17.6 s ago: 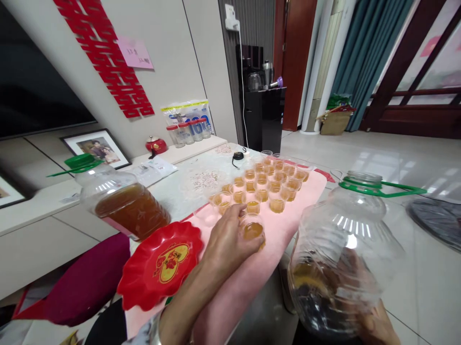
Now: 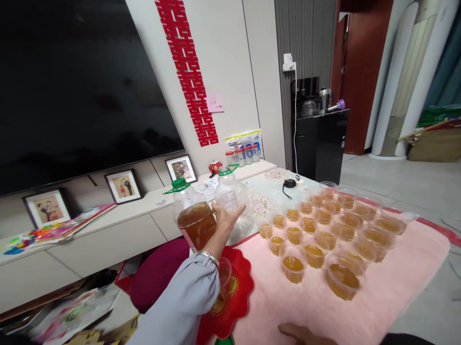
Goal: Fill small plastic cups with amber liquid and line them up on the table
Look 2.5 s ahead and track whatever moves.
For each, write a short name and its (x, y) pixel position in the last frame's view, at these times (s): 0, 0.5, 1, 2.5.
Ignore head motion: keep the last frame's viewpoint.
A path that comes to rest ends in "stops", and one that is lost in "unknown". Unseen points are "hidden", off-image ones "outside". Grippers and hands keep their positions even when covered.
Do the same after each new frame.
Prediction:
small plastic cup of amber liquid: (222, 277) (222, 277) (220, 277) (320, 298)

